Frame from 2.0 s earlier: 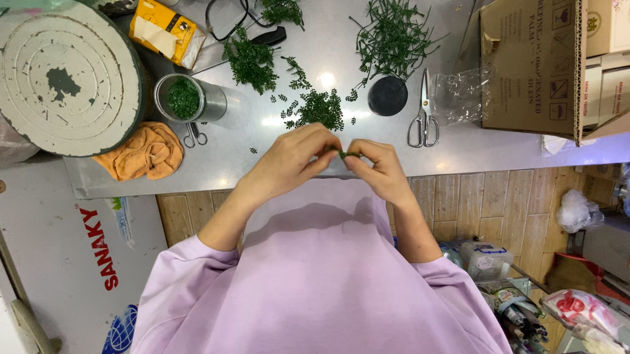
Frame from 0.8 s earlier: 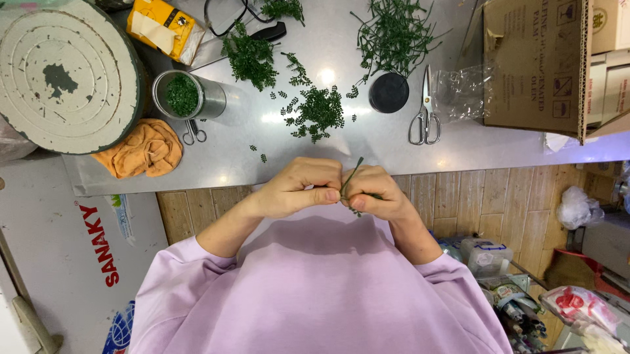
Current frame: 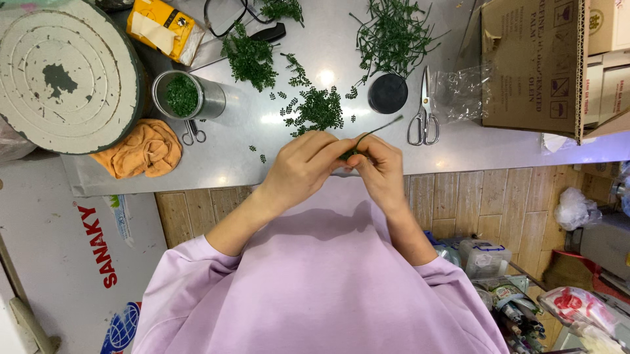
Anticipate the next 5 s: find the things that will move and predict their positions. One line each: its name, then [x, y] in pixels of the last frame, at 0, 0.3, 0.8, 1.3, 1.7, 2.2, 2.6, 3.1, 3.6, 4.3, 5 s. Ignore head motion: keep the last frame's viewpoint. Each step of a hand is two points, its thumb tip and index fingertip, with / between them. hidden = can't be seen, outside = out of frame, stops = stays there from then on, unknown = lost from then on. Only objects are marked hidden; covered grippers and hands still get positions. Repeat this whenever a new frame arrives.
green leafy sprig: [349, 153] [346, 194] [343, 149] [340, 150] [338, 167] [312, 173] [323, 148] [335, 148] [346, 192] [331, 161] [340, 189]
thin bare green stem: [379, 129] [354, 157] [376, 139] [377, 125] [378, 135] hidden hidden hidden hidden hidden hidden
left hand: [345, 162]/[348, 141] [339, 199]/[329, 193] [345, 159]/[346, 140] [347, 158]/[352, 143] [337, 178]/[323, 174] [308, 180]/[314, 193] [327, 156]/[336, 164] [335, 151]/[341, 142] [342, 200]/[327, 198] [334, 166]/[329, 165] [321, 191]/[331, 199]
right hand: [348, 153]/[351, 157] [348, 201]/[358, 198] [368, 149]/[350, 140] [373, 137]/[357, 142] [380, 149]/[365, 173] [422, 164]/[401, 171] [384, 119]/[384, 105] [395, 107]/[406, 89] [352, 194]/[360, 192] [336, 181]/[350, 158] [355, 193]/[360, 202]

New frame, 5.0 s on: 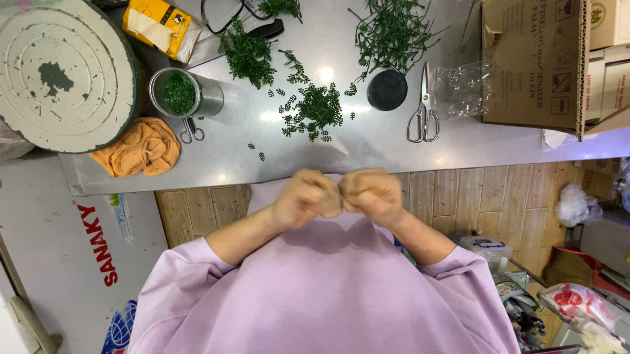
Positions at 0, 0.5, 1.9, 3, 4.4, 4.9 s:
green leafy sprig: [340, 190] [299, 123] [295, 108] [289, 120] [281, 121] [282, 118]
left hand: [320, 192]/[331, 199] [304, 117]/[301, 105] [308, 106]/[305, 103] [302, 119]/[301, 115] [294, 120]/[292, 118] [295, 118]/[294, 115]
right hand: [355, 194]/[360, 203] [427, 82]/[414, 95] [349, 106]/[347, 85] [360, 71]/[369, 70] [343, 66]/[341, 69] [355, 62]/[351, 56]

